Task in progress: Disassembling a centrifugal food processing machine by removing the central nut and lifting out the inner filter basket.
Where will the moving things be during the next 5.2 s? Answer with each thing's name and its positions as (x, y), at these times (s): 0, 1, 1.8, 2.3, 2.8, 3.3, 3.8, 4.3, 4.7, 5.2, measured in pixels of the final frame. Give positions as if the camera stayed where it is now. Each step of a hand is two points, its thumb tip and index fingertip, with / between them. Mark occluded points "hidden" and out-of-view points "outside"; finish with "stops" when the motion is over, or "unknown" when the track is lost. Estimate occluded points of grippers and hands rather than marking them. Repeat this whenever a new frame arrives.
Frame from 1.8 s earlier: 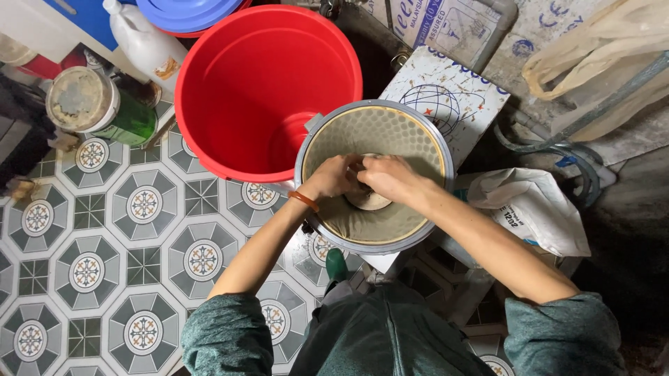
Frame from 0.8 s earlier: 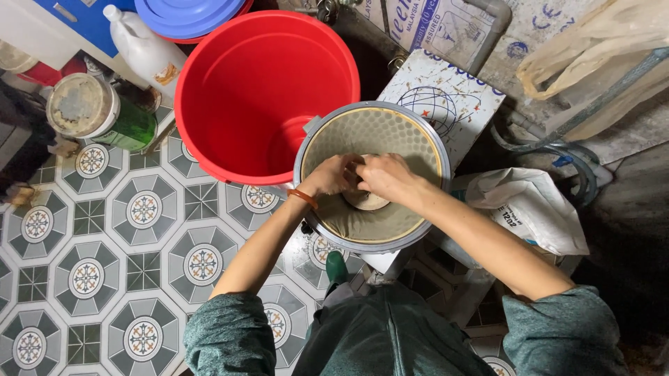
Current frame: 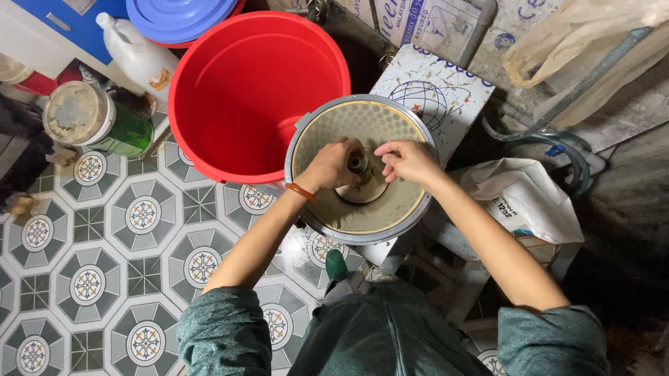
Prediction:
conical filter basket: (361, 168) (361, 168) (361, 168) (361, 168) (361, 168) (361, 168) (377, 168) (373, 167) (377, 168) (436, 148)
round grinding stone: (362, 185) (362, 185) (362, 185) (362, 185) (362, 185) (362, 185) (362, 185) (362, 185) (366, 177) (405, 154)
metal flange nut: (356, 163) (277, 246) outside outside hidden hidden hidden hidden hidden hidden
left hand: (355, 180)/(360, 154) (271, 255)/(267, 227) outside outside outside (213, 316)/(209, 297) (321, 152)/(313, 149) (336, 152)/(316, 148) (316, 141)/(306, 138) (287, 65)/(305, 42)
right hand: (387, 157)/(377, 151) (296, 211)/(288, 216) outside outside outside (465, 182)/(469, 167) (447, 162)/(457, 138) (438, 156)/(444, 143) (452, 151)/(453, 144) (562, 140)/(533, 134)

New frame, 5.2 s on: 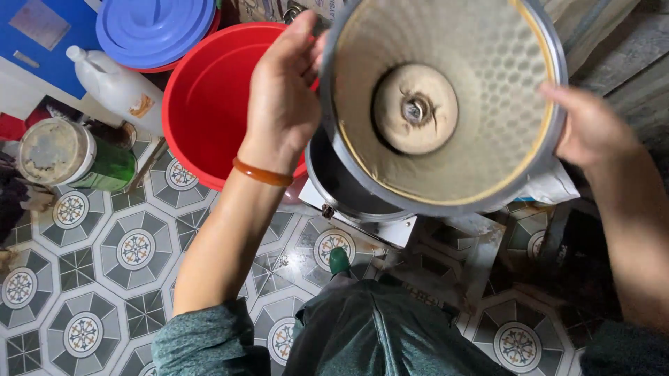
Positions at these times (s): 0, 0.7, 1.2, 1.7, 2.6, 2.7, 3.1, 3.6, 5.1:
conical filter basket: (441, 99) (470, 246) (487, 273) (476, 271) (494, 263) (495, 261) (488, 253) (427, 235) (397, 182)
round grinding stone: (415, 109) (447, 228) (451, 246) (478, 258) (380, 240) (368, 238) (314, 228) hidden (252, 163)
thin tan gasket disc: hidden hidden hidden hidden (460, 196) (427, 183) (326, 236) hidden (276, 164)
left hand: (305, 32)/(313, 17) (448, 282)/(458, 247) (448, 292)/(470, 270) (485, 300)/(482, 252) (460, 196)/(457, 157) (412, 178)/(414, 159) (300, 244)/(309, 211) (340, 260)/(321, 200) (277, 174)/(250, 139)
right hand: (543, 84)/(516, 86) (542, 252)/(538, 260) (546, 280)/(548, 292) (544, 271)/(539, 278) (562, 273)/(557, 275) (566, 273)/(560, 274) (576, 271)/(560, 246) (507, 240)/(498, 216) (480, 180)/(469, 170)

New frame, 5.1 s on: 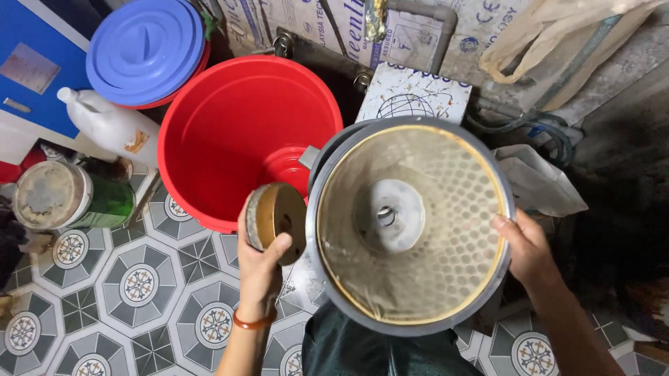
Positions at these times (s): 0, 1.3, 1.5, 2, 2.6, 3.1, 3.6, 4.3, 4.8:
conical filter basket: (410, 225) (383, 193) stops
round grinding stone: (259, 220) (278, 151) (278, 153) (290, 165) (272, 194) (256, 176) hidden hidden (248, 192)
thin tan gasket disc: (284, 222) (295, 158) (293, 159) (298, 167) (286, 198) (274, 186) (313, 210) (259, 247) (268, 199)
left hand: (288, 237)/(255, 195) (296, 159)/(274, 133) (295, 161)/(273, 135) (315, 179)/(289, 149) (293, 200)/(266, 177) (276, 183)/(252, 157) (289, 199)/(304, 188) (238, 249)/(248, 232) (269, 196)/(247, 175)
right hand: (498, 220)/(483, 206) (447, 187)/(455, 187) (449, 181)/(459, 193) (452, 177)/(457, 165) (434, 162)/(435, 149) (393, 214)/(393, 210) (361, 212)/(357, 178) (381, 219)/(377, 211) (367, 216)/(368, 219)

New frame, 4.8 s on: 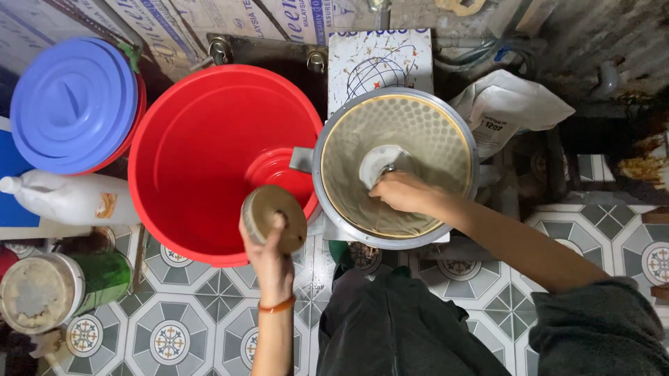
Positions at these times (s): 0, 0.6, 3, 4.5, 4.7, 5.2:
round grinding stone: (254, 220) (294, 182) hidden hidden hidden hidden
thin tan gasket disc: (278, 219) (302, 180) (292, 164) (364, 288) (394, 332) (416, 374)
left hand: (278, 216)/(245, 203) (324, 187)/(282, 164) (316, 204)/(306, 145) (350, 279)/(365, 239) (389, 316)/(417, 281) (423, 373)/(439, 348)
right hand: (380, 197)/(381, 199) (403, 252)/(402, 237) (361, 172)/(355, 168) (400, 301)/(403, 277) (443, 363)/(432, 322) outside

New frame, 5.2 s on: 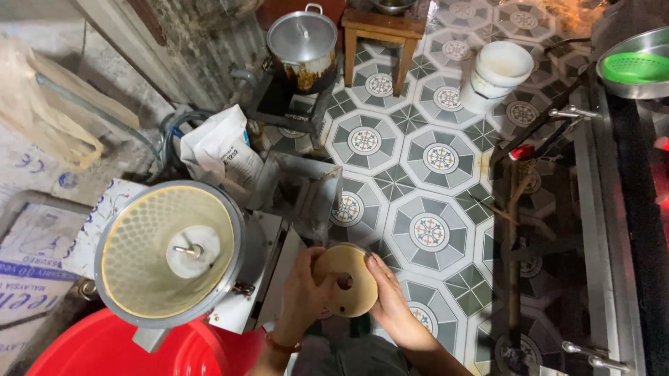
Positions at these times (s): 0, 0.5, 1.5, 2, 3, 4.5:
round grinding stone: hidden (334, 270) (325, 281) (324, 288) (325, 297) (332, 296)
thin tan gasket disc: (345, 280) (290, 274) (207, 245) (193, 243) (205, 245) (204, 248)
left hand: (336, 274)/(325, 256) (274, 273)/(279, 260) (190, 241)/(187, 231) (171, 248)/(180, 237) (221, 263)/(221, 266) (211, 257)/(194, 252)
right hand: (371, 259)/(366, 252) (358, 258)/(349, 245) (343, 270)/(349, 264) (343, 276)/(346, 272) (341, 285)/(345, 280) (347, 283)/(352, 279)

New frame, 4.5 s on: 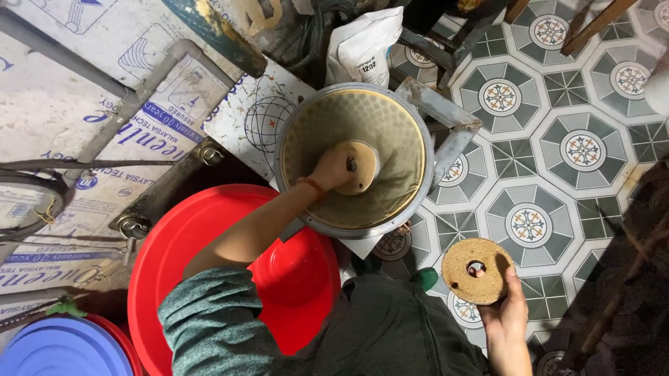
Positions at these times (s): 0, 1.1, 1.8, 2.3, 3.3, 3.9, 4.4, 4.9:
round grinding stone: (477, 270) (508, 278) (497, 271) (496, 272) (503, 271) (507, 280) (489, 259) (497, 256)
thin tan gasket disc: (355, 167) (340, 159) (350, 163) (351, 164) (344, 164) (350, 169) (357, 167) (360, 167)
left hand: (357, 178)/(346, 168) (336, 184)/(333, 164) (354, 182)/(358, 189) (357, 187)/(359, 191) (351, 182)/(356, 182) (339, 175)/(337, 165) (364, 172)/(360, 152) (359, 177)/(358, 163)
right hand: (509, 268)/(504, 263) (541, 278)/(532, 265) (530, 266)/(522, 257) (528, 270)/(523, 264) (536, 270)/(529, 265) (540, 278)/(531, 272) (523, 256)/(518, 251) (529, 256)/(526, 249)

